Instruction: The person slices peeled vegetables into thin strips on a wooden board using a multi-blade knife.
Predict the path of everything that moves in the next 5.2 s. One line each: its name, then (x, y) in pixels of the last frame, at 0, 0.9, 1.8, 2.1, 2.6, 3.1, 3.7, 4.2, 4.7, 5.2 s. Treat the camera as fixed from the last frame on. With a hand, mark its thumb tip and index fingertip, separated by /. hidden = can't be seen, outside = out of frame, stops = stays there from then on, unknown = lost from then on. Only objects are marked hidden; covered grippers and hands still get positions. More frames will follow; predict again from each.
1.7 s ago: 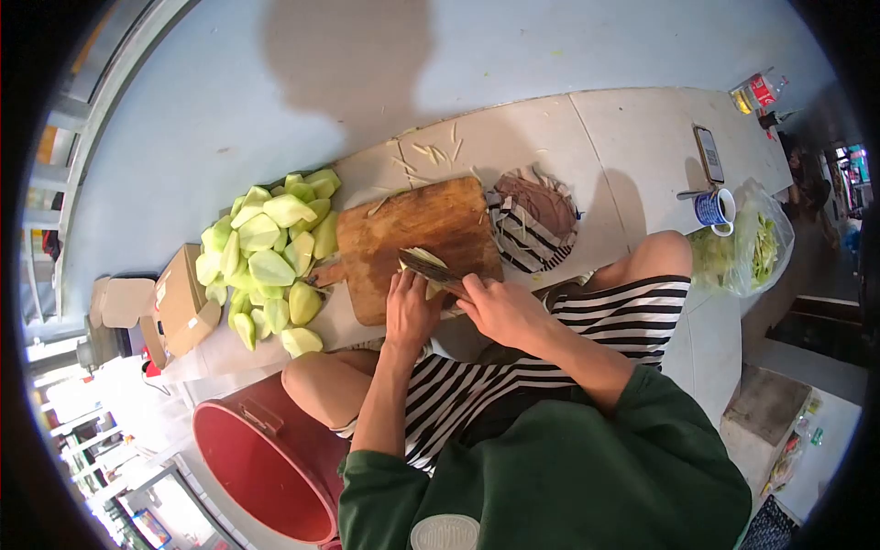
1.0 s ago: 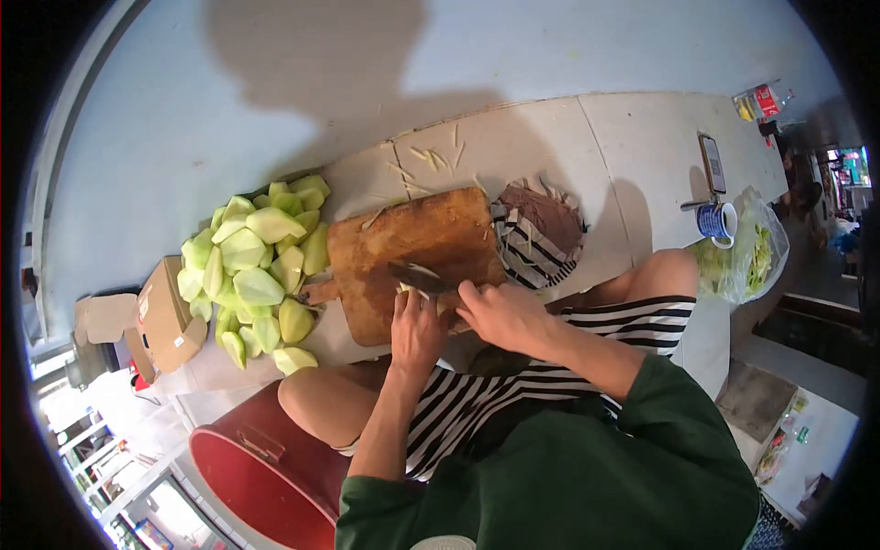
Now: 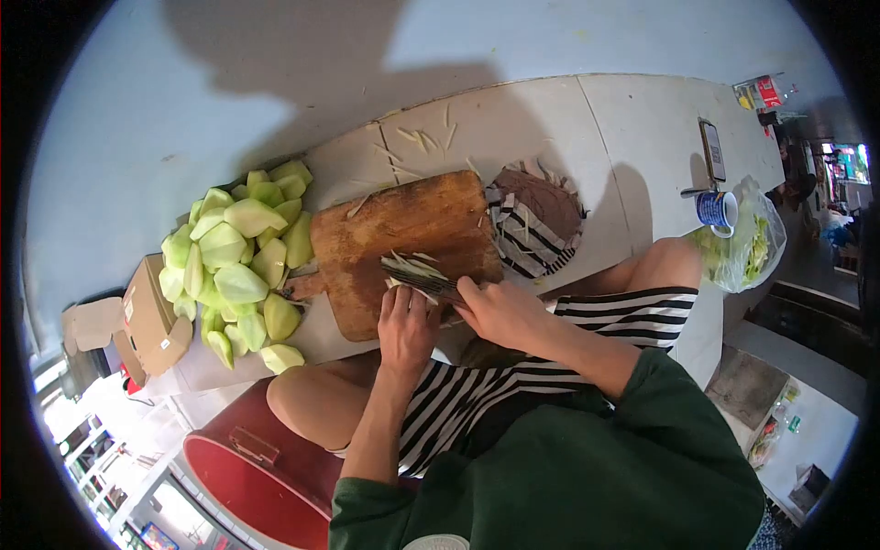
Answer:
kitchen knife with wooden handle: (426, 283) (430, 297) (430, 294) (422, 290) (423, 294) (421, 295) (427, 294) (434, 309) (427, 303) (407, 288)
left hand: (433, 307)/(426, 287) (431, 308)/(423, 291) (424, 307)/(420, 290) (423, 308)/(418, 289) (421, 311)/(417, 292) (419, 312)/(417, 294) stops
right hand: (461, 312)/(475, 296) (467, 324)/(481, 307) (465, 324)/(479, 309) (453, 316)/(466, 300) (457, 323)/(470, 304) (453, 323)/(468, 307) (456, 321)/(471, 306) (464, 340)/(480, 323) (455, 331)/(471, 316) (443, 323)/(455, 307)

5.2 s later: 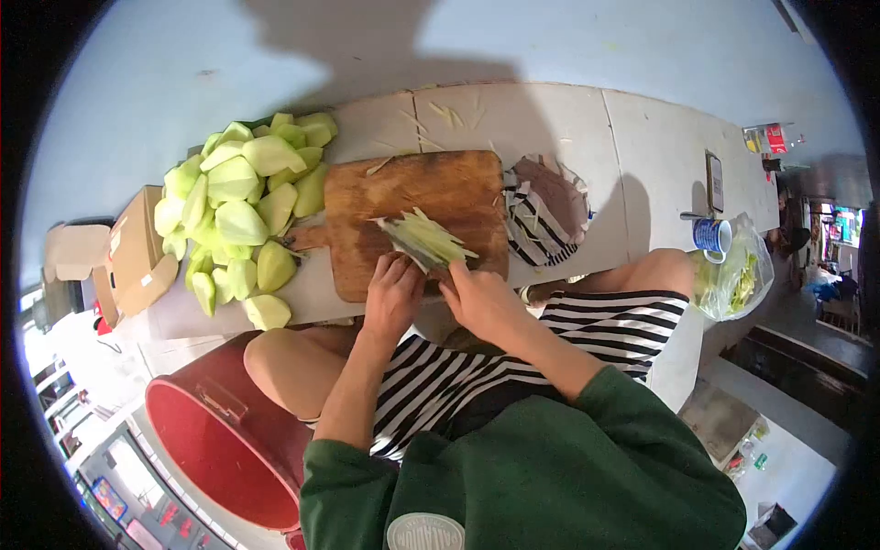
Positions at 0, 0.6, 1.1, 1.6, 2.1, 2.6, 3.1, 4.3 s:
kitchen knife with wooden handle: (417, 250) (442, 260) (437, 271) (428, 268) (419, 266) (421, 266) (421, 271) (417, 274)
left hand: (418, 279)/(420, 264) (406, 254)/(400, 235) (409, 274)/(411, 260) (413, 279)/(416, 264) (412, 280)/(416, 267) (415, 284)/(414, 272) (418, 286)/(416, 278) (414, 287)/(414, 282)
right hand: (447, 291)/(462, 277) (474, 304)/(491, 291) (465, 312)/(485, 302) (452, 308)/(469, 294) (449, 309)/(464, 297) (445, 306)/(460, 294) (448, 309)/(461, 298) (443, 317)/(459, 305)

